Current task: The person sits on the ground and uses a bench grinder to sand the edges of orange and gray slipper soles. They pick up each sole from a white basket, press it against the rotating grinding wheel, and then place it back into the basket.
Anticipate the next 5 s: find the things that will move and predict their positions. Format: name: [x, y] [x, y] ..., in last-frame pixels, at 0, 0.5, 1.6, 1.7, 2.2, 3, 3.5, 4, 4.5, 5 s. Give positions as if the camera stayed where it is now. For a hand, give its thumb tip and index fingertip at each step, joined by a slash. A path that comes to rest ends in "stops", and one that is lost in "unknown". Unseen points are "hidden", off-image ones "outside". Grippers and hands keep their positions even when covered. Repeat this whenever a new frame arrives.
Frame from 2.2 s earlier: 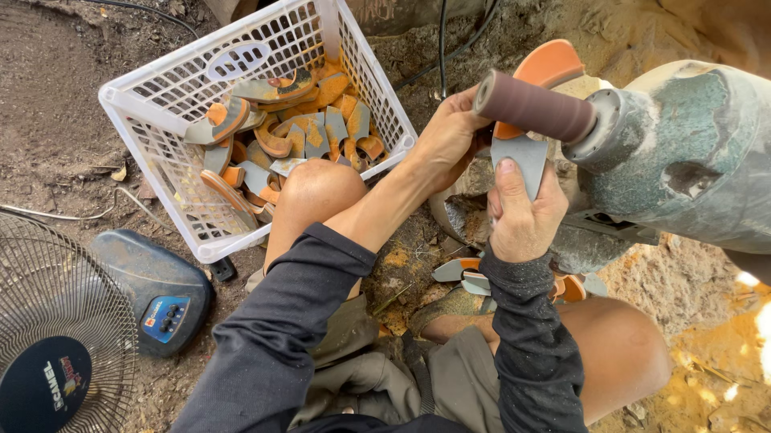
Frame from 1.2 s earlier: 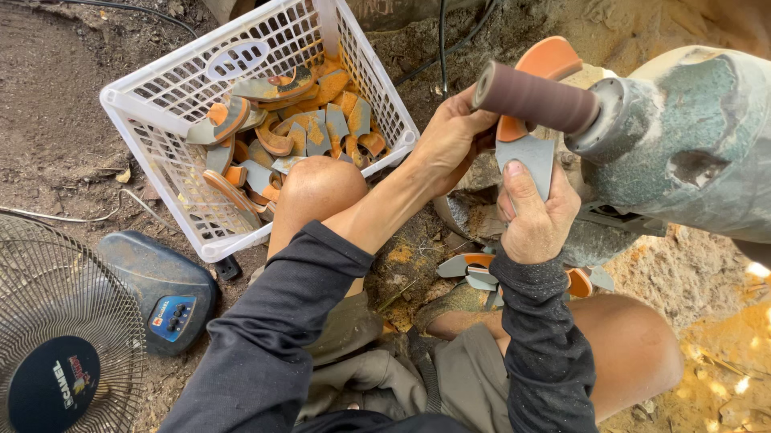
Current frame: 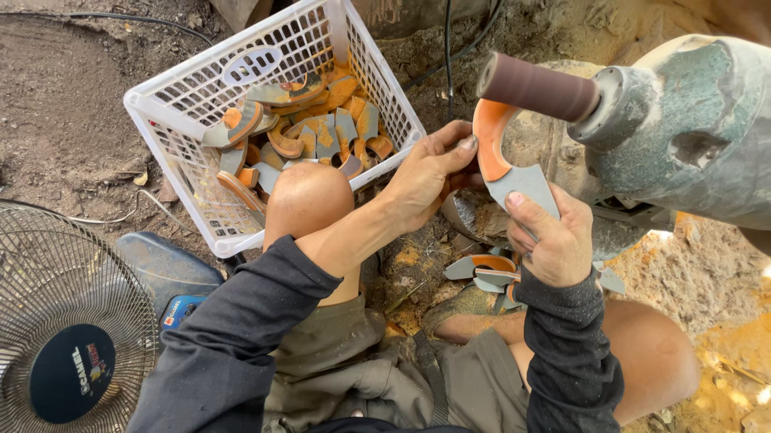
orange and gray curved sole: [494, 156] [508, 121] [529, 107] [530, 106] [500, 154] [510, 121] [518, 86] [512, 147] [519, 105] [514, 119]
left hand: [475, 136]/[492, 136] [490, 99]/[506, 82] [509, 89]/[516, 87] [510, 85]/[517, 82] [487, 137]/[500, 138] [507, 33]/[526, 20] [509, 9]/outside [515, 72]/[533, 89] [501, 20]/[526, 12] [504, 28]/[526, 27]
right hand: [519, 195]/[509, 190] [510, 157]/[505, 155] [507, 142]/[525, 130] [505, 140]/[524, 134] [513, 195]/[514, 190] [523, 151]/[502, 136] [525, 138]/[510, 122] [510, 175]/[488, 154] [540, 138]/[514, 116] [521, 148]/[502, 129]

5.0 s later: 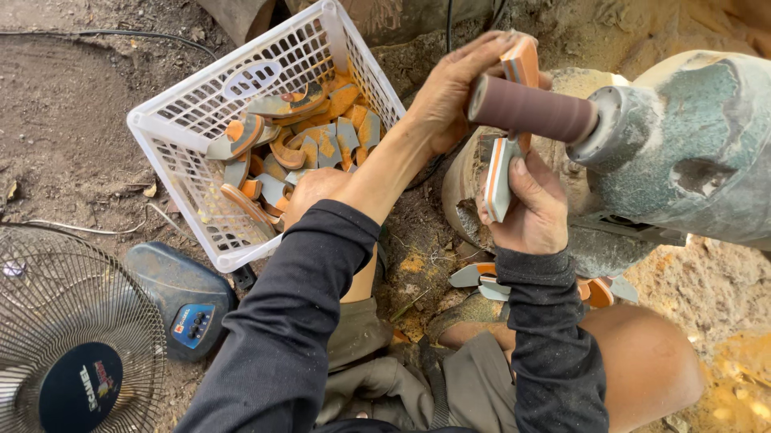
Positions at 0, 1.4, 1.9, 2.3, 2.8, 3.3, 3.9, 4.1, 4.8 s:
orange and gray curved sole: [513, 132] [516, 109] [507, 164] [503, 170] [502, 161] [502, 175] [508, 119] [523, 103] [552, 80]
left hand: [501, 42]/[525, 38] [502, 25]/[530, 20] [510, 81]/[534, 99] [506, 112]/[522, 123] [511, 108]/[523, 114] [505, 127]/[524, 121] [489, 114]/[506, 112] [497, 109]/[510, 110] [521, 91]/[531, 89]
right hand: [521, 163]/[502, 143] [524, 151]/[510, 126] [497, 193]/[491, 162] [518, 167]/[483, 185] [521, 149]/[483, 174] [516, 177]/[480, 195] [469, 164]/[478, 174] [477, 148]/[483, 159] [482, 127]/[482, 135]

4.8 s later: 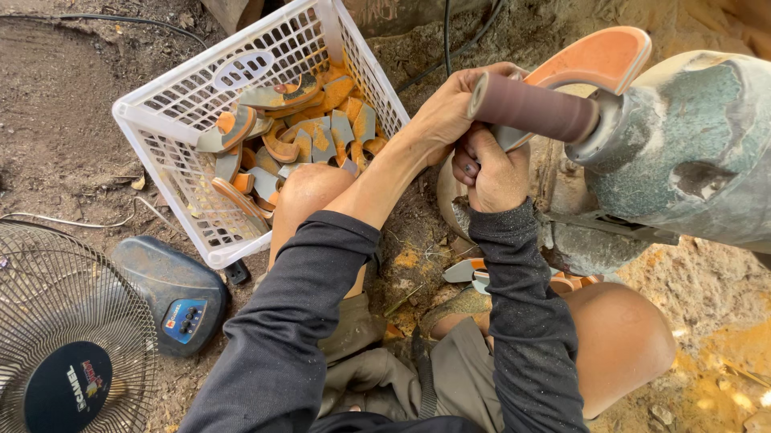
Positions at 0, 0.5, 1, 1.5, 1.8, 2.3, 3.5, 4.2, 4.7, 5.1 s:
orange and gray curved sole: [548, 82] [542, 82] [523, 92] [518, 85] [524, 79] [527, 82] [503, 170] [516, 125] stops
left hand: [516, 92]/[527, 91] [508, 99]/[513, 104] [500, 105]/[515, 112] [506, 102]/[513, 108] [512, 97]/[525, 89] [509, 117]/[518, 117] [491, 118]/[499, 88] [507, 92]/[517, 89] [511, 89]/[522, 83] [510, 93]/[523, 83]
right hand: [476, 129]/[476, 136] [473, 137]/[480, 153] [467, 165]/[474, 160] [502, 153]/[509, 139] [500, 144]/[493, 134] [498, 157]/[496, 143] [481, 192]/[479, 181] [483, 143]/[478, 145] [483, 143]/[480, 150] [486, 150]/[484, 166]

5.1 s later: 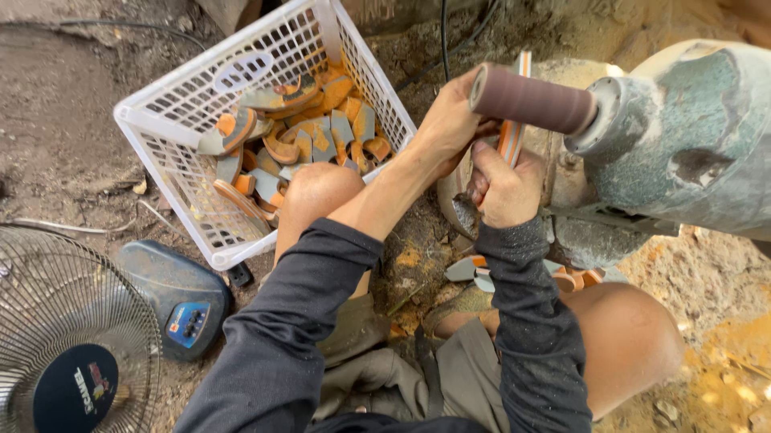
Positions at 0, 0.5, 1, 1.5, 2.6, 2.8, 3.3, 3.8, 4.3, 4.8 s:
orange and gray curved sole: [513, 125] [504, 156] [510, 126] [511, 132] [511, 144] [514, 126] [513, 132] [501, 174] [498, 160] [503, 138]
left hand: [504, 92]/[516, 82] [501, 113]/[514, 100] [507, 94]/[515, 84] [503, 105]/[518, 90] [501, 105]/[520, 103] [509, 90]/[523, 81] [508, 101]/[521, 98] [496, 153]/[509, 124] [499, 112]/[507, 88] [505, 91]/[508, 67]
right hand: [481, 148]/[480, 163] [472, 171]/[470, 185] [477, 150]/[473, 150] [477, 158]/[472, 172] [490, 176]/[496, 190] [493, 161]/[498, 176] [490, 167]/[501, 186] [469, 212]/[464, 213] [474, 161]/[472, 167] [479, 141]/[476, 146]

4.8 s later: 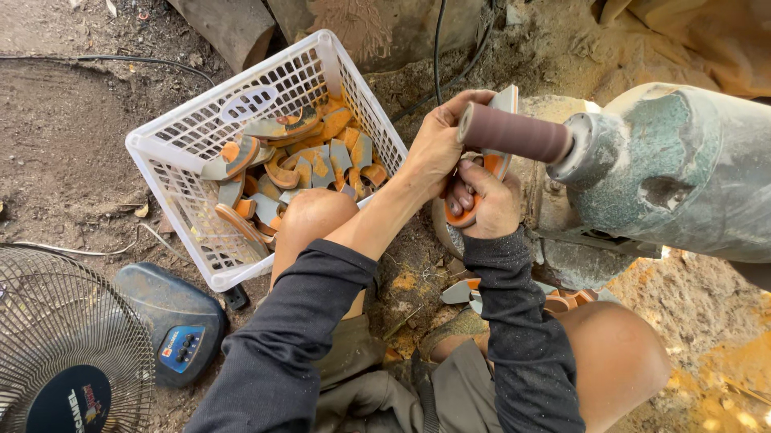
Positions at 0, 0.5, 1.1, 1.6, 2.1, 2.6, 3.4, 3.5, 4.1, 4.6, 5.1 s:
orange and gray curved sole: [494, 162] [487, 217] [480, 198] [491, 165] [494, 160] [483, 201] [486, 202] [488, 193] [502, 155] [491, 208] [482, 218]
left hand: [495, 120]/[498, 97] [485, 173]/[496, 150] [479, 141]/[496, 142] [489, 117]/[501, 100] [495, 113]/[506, 95] [488, 145]/[504, 136] [479, 138]/[505, 138] [482, 130]/[510, 137] [490, 102]/[498, 86] [480, 145]/[504, 139] [485, 160]/[495, 151]
right hand: [471, 165]/[468, 169] [459, 219]/[460, 224] [502, 172]/[470, 180] [514, 141]/[483, 144] [518, 139]/[486, 141] [503, 179]/[475, 186] [508, 179]/[483, 183] [510, 170]/[486, 174] [520, 134]/[499, 127] [512, 183]/[486, 179] [500, 192]/[468, 211]

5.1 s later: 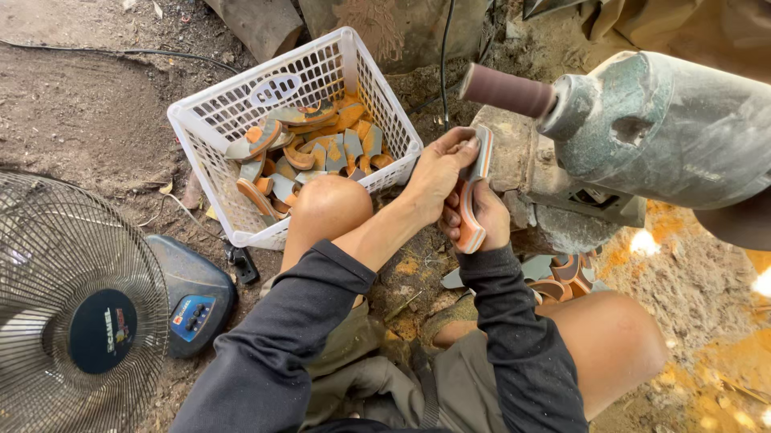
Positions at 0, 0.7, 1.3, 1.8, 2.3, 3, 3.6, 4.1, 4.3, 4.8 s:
orange and gray curved sole: [472, 190] [472, 159] [472, 135] [456, 181] [485, 289] [451, 269] [447, 279] stops
dusty orange and gray striped sole: [298, 158] [298, 158] [298, 158] [298, 158] [302, 149] [307, 138] [447, 173] [465, 164] [468, 163] [471, 159]
left hand: [475, 141]/[484, 136] [471, 110]/[481, 96] [468, 98]/[483, 78] [468, 130]/[480, 116] [333, 121]/[339, 113] [318, 137]/[314, 135] [443, 129]/[450, 137] [465, 134]/[483, 126] [467, 132]/[485, 126] [470, 129]/[487, 126]
right hand: [489, 171]/[460, 188] [492, 137]/[457, 143] [495, 119]/[463, 125] [478, 167]/[442, 175] [503, 304]/[512, 285] [456, 276]/[457, 257] [416, 205]/[423, 200] [434, 183]/[435, 183] [437, 182]/[439, 181] [443, 187]/[443, 183]

